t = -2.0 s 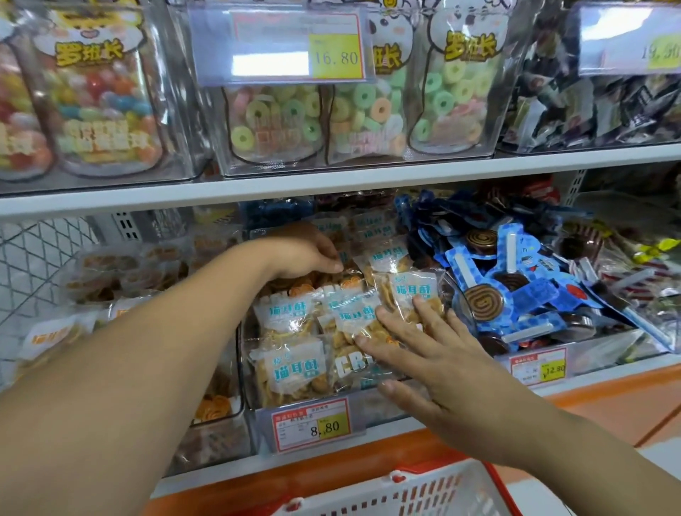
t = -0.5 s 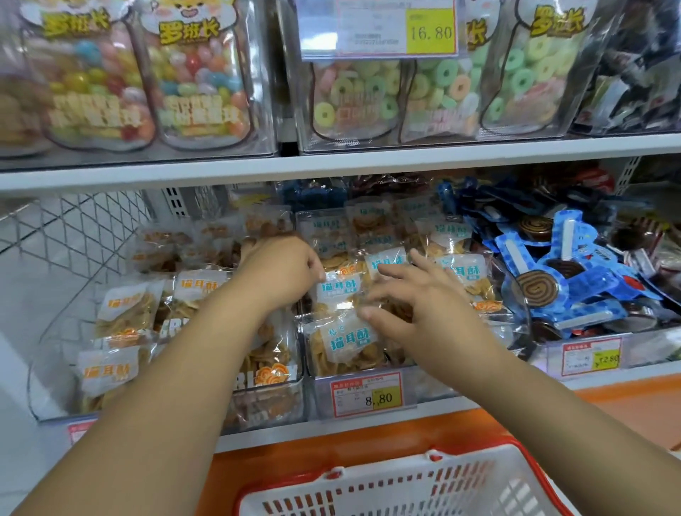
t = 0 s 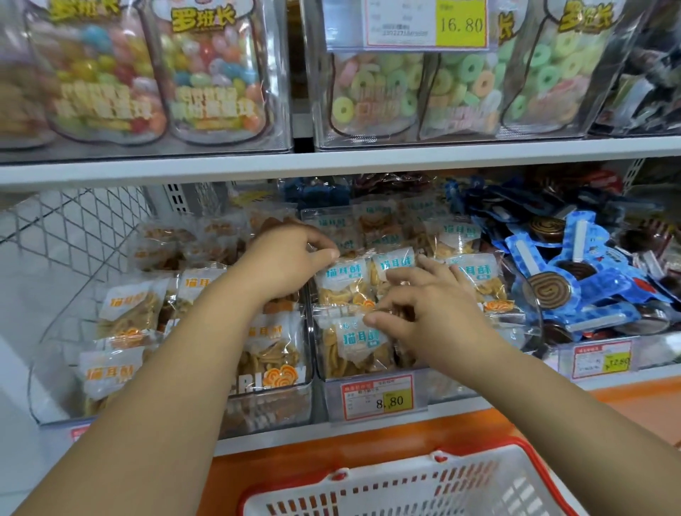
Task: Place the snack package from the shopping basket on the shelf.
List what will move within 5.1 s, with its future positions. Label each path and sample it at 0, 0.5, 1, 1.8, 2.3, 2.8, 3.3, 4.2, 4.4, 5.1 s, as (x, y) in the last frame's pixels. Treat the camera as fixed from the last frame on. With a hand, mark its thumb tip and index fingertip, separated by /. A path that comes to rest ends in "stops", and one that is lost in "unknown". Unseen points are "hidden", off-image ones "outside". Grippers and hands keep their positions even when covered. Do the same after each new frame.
left hand: (338, 248)/(338, 245) (315, 258)/(305, 225) (316, 249)/(313, 221) (317, 251)/(313, 221) (317, 252)/(313, 222) (394, 311)/(382, 291) (388, 305)/(378, 287) (385, 283)/(386, 245) (384, 284)/(387, 244) (435, 348)/(423, 258)
right hand: (365, 305)/(368, 310) (362, 239)/(361, 242) (345, 224)/(348, 235) (349, 207)/(347, 209) (345, 199)/(342, 192) (411, 319)/(401, 275) (386, 276)/(381, 235) (391, 220)/(397, 222) (395, 210)/(394, 212) (481, 309)/(452, 262)

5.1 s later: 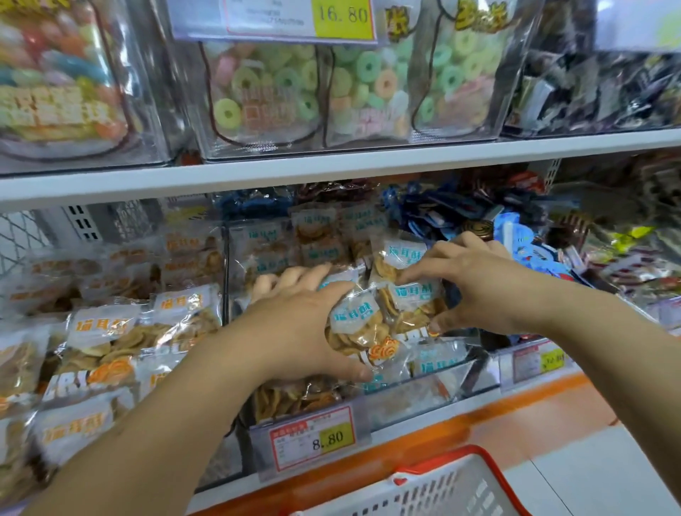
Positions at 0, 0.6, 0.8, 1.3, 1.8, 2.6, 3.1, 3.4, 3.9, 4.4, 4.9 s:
clear snack packet with teal-lettered label: (362, 328) (362, 328) (362, 328) (362, 328) (362, 328) (362, 328) (359, 309) (379, 296) (356, 334) stops
left hand: (374, 371)/(360, 272) (387, 325)/(358, 258) (382, 343)/(359, 269) (344, 276)/(329, 252) (323, 307)/(318, 261) (310, 376)/(295, 284) (354, 348)/(343, 312) (370, 366)/(356, 344) (354, 354)/(354, 353) (356, 357)/(346, 338) (382, 347)/(387, 306)
right hand: (420, 321)/(388, 274) (407, 233)/(402, 213) (391, 250)/(387, 241) (365, 231)/(364, 218) (367, 299)/(349, 258) (380, 340)/(385, 315) (389, 303)/(392, 273) (407, 292)/(404, 255) (392, 343)/(373, 305) (393, 314)/(367, 271) (428, 330)/(400, 276)

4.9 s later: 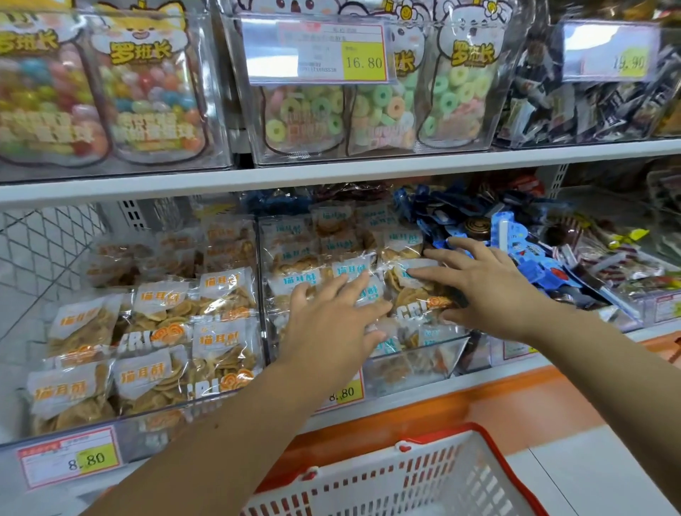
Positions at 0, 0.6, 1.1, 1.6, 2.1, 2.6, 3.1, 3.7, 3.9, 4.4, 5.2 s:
left hand: (389, 322)/(394, 289) (395, 316)/(397, 305) (392, 302)/(393, 306) (419, 315)/(410, 301) (365, 316)/(364, 323) (333, 309)/(338, 299) (130, 366)/(136, 321) (62, 398)/(60, 336) (59, 404)/(50, 336) (49, 406)/(25, 335) (44, 383)/(14, 322)
right hand: (430, 311)/(406, 264) (435, 309)/(439, 311) (437, 302)/(434, 300) (440, 288)/(430, 260) (435, 318)/(438, 313) (388, 304)/(387, 293) (290, 347)/(277, 323) (217, 311)/(230, 312) (185, 310)/(196, 300) (121, 338)/(136, 331) (95, 297)/(110, 293)

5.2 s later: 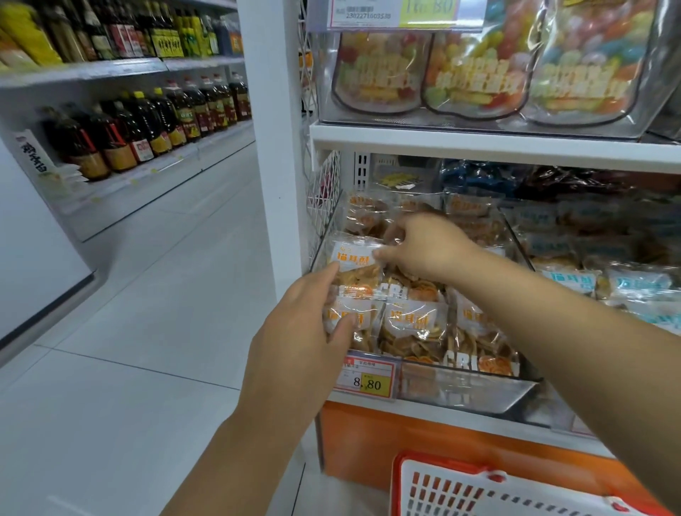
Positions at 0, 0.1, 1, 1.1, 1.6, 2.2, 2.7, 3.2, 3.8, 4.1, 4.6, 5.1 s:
left hand: (355, 309)/(341, 251) (357, 304)/(344, 249) (381, 279)/(376, 248) (382, 279)/(377, 249) (402, 279)/(405, 247) (411, 271)/(418, 244) (408, 264)/(417, 236) (402, 262)/(404, 231) (400, 260)/(402, 231) (405, 262)/(403, 231) (407, 261)/(405, 232) (407, 290)/(409, 259)
right hand: (370, 243)/(377, 242) (364, 239)/(365, 242) (372, 216)/(379, 219) (396, 212)/(401, 218) (449, 238)/(445, 234) (487, 215)/(481, 216) (470, 193)/(466, 195) (407, 196)/(417, 199) (415, 186)/(420, 192) (425, 188)/(430, 191) (474, 196)/(477, 204) (494, 248)/(488, 234)

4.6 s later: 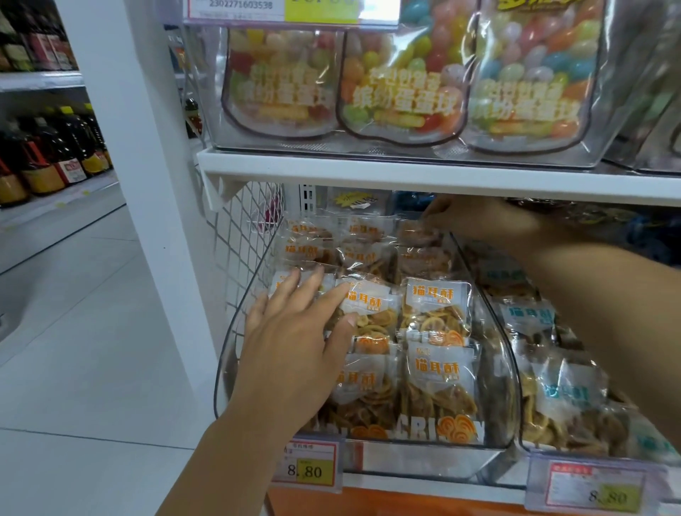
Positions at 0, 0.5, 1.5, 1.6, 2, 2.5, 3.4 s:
left hand: (348, 309)/(349, 268) (350, 344)/(353, 302) (345, 355)/(340, 336) (339, 353)/(339, 327) (345, 354)/(345, 314) (382, 356)/(380, 312) (640, 451)/(614, 362)
right hand: (425, 220)/(428, 228) (447, 284)/(441, 265) (367, 356)/(386, 360) (372, 355)/(386, 359) (426, 328)/(416, 302) (486, 326)/(475, 284) (671, 420)/(643, 365)

